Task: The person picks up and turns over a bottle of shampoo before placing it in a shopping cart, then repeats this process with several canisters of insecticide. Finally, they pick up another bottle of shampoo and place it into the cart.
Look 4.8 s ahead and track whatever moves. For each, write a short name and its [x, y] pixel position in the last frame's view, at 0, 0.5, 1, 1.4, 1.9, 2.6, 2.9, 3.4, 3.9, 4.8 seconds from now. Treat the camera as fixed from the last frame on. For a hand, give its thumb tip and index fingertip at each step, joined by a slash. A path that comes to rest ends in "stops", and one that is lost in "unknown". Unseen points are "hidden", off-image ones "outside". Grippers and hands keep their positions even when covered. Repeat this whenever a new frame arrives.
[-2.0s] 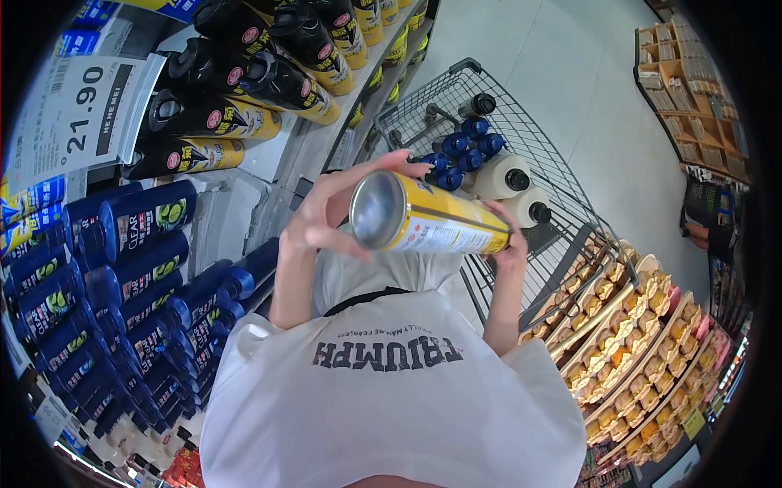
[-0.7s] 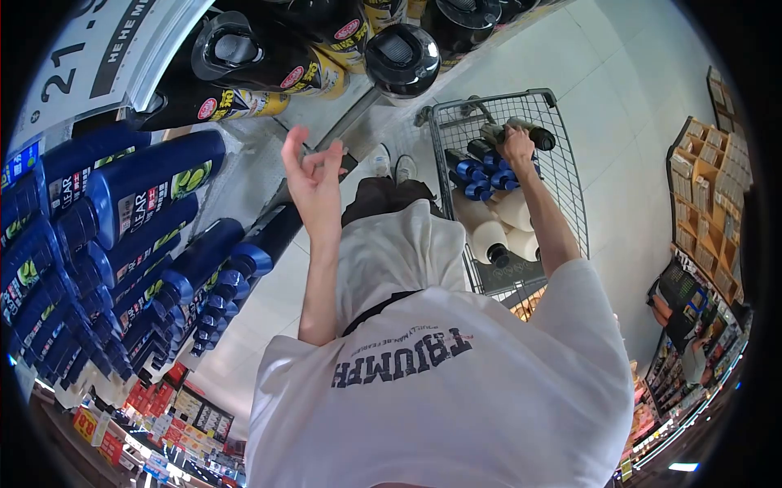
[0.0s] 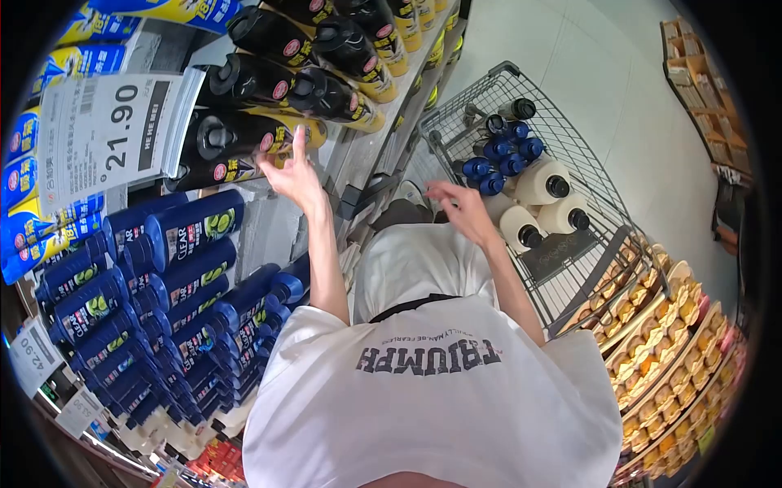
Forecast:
black and yellow insecticide can: [259, 134] [354, 203] [512, 259] [554, 250] [548, 243] [534, 227] [525, 230] [542, 245] [528, 243] [535, 250]
left hand: [303, 130]/[269, 136] [409, 255]/[373, 243] [492, 293]/[477, 249] [502, 306]/[509, 237] [495, 315]/[499, 228] [461, 283]/[470, 217] [439, 274]/[453, 212] [427, 278]/[493, 269] [441, 282]/[497, 266] [423, 294]/[495, 277]
right hand: [443, 199]/[430, 184] [387, 274]/[375, 135] [578, 189]/[534, 128] [617, 182]/[584, 155] [612, 172]/[590, 145] [614, 173]/[598, 144] [615, 184]/[597, 159] [630, 192]/[617, 146] [604, 178]/[598, 142] [602, 192]/[601, 155]

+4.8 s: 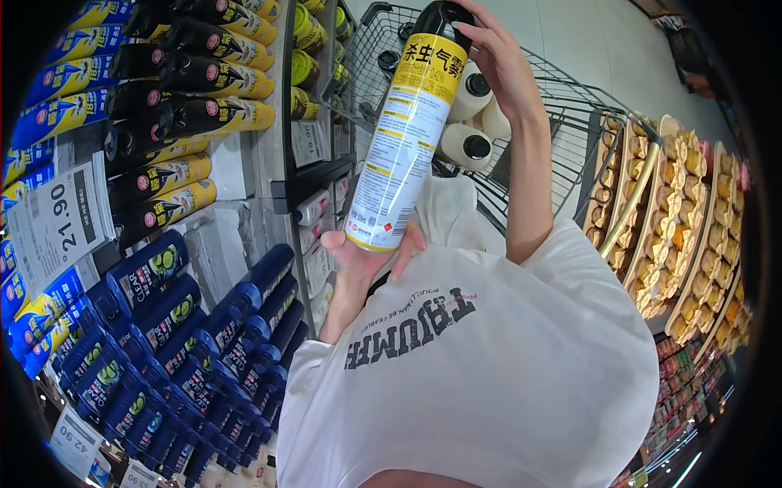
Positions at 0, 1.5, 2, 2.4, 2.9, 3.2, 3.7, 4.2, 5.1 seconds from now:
black and yellow insecticide can: [412, 128] [382, 168] [346, 184] [348, 190] [320, 191] [307, 200] [389, 111] [361, 27] [380, 50]
left hand: [317, 237]/[410, 190] [261, 178]/[332, 147] [208, 213]/[270, 139] [386, 236]/[254, 155] [342, 228]/[236, 160] [315, 252]/[234, 150] [326, 102]/[330, 84] [386, 143]/[370, 125] [380, 143]/[366, 125]
right hand: [458, 28]/[439, 0] [489, 164]/[457, 129] [446, 215]/[411, 175] [361, 224]/[341, 188] [348, 223]/[337, 175] [348, 228]/[335, 176] [445, 162]/[451, 118] [399, 28]/[384, 2] [379, 53]/[385, 37]

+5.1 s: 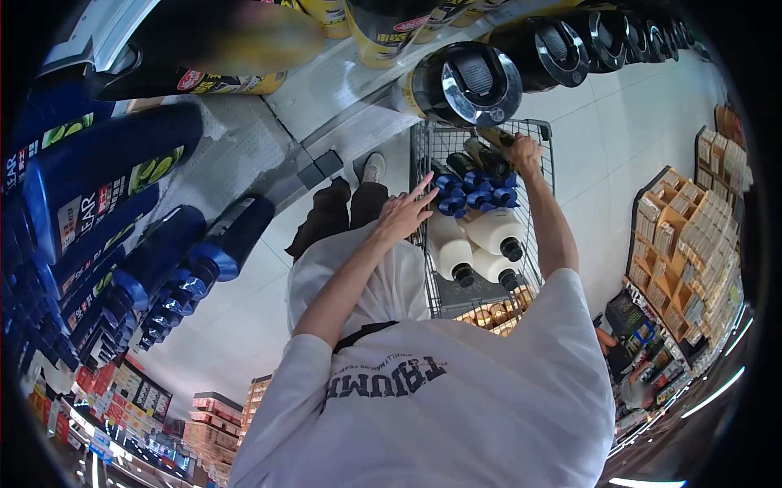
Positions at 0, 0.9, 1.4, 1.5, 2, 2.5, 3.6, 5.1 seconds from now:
wire shopping cart: [483, 226] [483, 226] [483, 219] [487, 217] [495, 213] [504, 210] [542, 177] [571, 265]
left hand: [429, 214]/[437, 189] [429, 214]/[435, 193] [411, 144]/[413, 136] [414, 148]/[416, 148] [490, 197]/[498, 197] [672, 358]/[656, 298] unknown
right hand: [499, 145]/[515, 140] [460, 217]/[461, 212] [417, 235]/[437, 215] [417, 237]/[436, 215] unknown

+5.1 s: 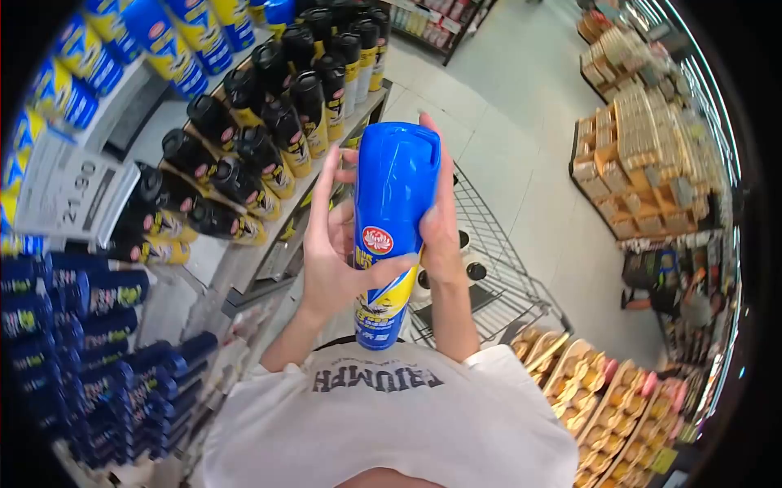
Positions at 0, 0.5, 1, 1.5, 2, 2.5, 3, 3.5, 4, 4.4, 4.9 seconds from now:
blue and yellow insecticide can: [391, 232] [329, 219] [326, 227] [334, 210] [319, 230] [310, 231] [309, 253] [298, 279] [308, 270] [302, 274] [278, 284]
left hand: [409, 258]/[333, 152] [285, 315]/[336, 268] [330, 384]/[282, 253] [343, 326]/[294, 247] [241, 324]/[335, 313] [226, 310]/[301, 271] [257, 353]/[285, 260] [202, 338]/[248, 265] [213, 285]/[258, 267] [203, 293]/[244, 271] [260, 319]/[201, 268]
right hand: [431, 204]/[412, 125] [365, 117]/[278, 120] [376, 113]/[310, 111] [347, 120]/[399, 88] [362, 119]/[370, 90] [329, 128]/[369, 93] [334, 138]/[365, 141] [394, 225]/[388, 205] [411, 245]/[410, 226] [405, 257]/[409, 232] [339, 329]/[323, 293]

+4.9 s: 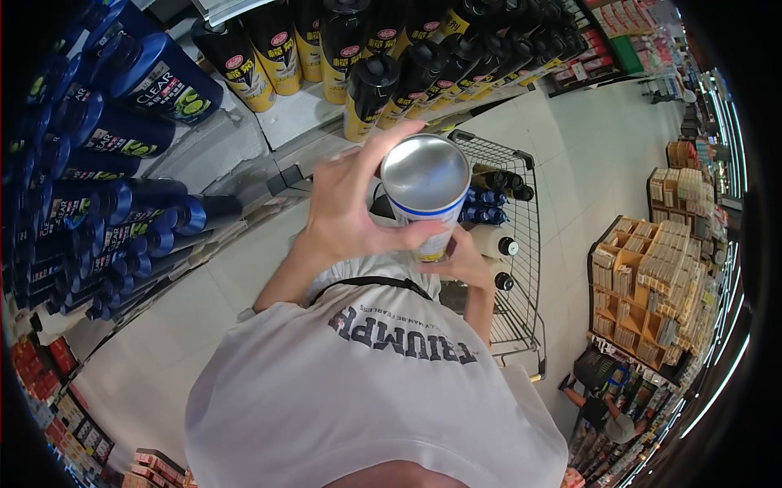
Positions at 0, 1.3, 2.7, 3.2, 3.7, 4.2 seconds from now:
blue and yellow insecticide can: [428, 195] [451, 233] [482, 163] [473, 168] [497, 163] hidden
left hand: [437, 224]/[418, 124] [468, 276]/[476, 188] [448, 215]/[448, 207] [450, 218]/[449, 209] [496, 202]/[493, 192] [574, 181]/[580, 146]
right hand: [419, 269]/[419, 227] [403, 247]/[405, 194] [478, 179]/[480, 161] [469, 182]/[479, 166] unknown

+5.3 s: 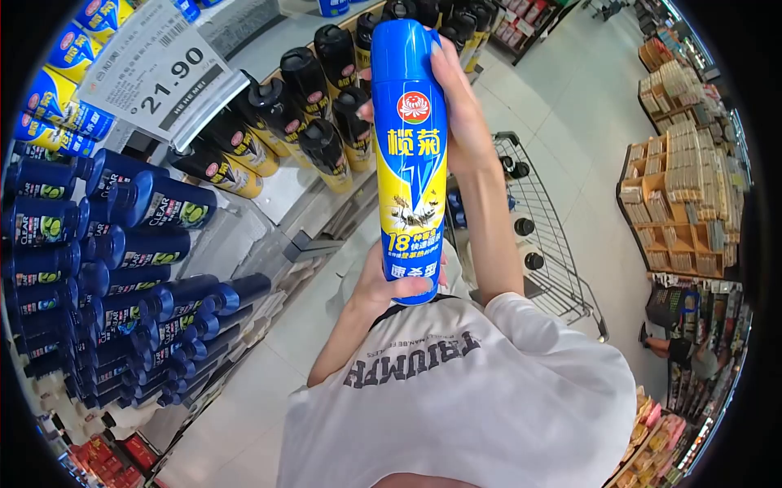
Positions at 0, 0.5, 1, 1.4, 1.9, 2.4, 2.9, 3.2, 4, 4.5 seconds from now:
blue and yellow insecticide can: [411, 159] [454, 203] [442, 187] [447, 185] [462, 188] [438, 188] [435, 190] [442, 186] [442, 212] [421, 222]
left hand: [427, 286]/[433, 235] [446, 287]/[453, 262] [434, 269]/[431, 238] [427, 267]/[392, 204] [403, 257]/[434, 237] [369, 240]/[429, 230] [370, 230]/[426, 224] [375, 230]/[427, 238] [347, 194]/[379, 213] [330, 196]/[362, 214]
right hand: [437, 47]/[402, 35] [494, 128]/[452, 119] [489, 113]/[451, 102] [505, 121]/[475, 113] [528, 125]/[479, 106] [486, 118]/[454, 108] [479, 119]/[460, 118] [484, 119]/[467, 119] [529, 215]/[512, 188] [500, 245]/[481, 205]

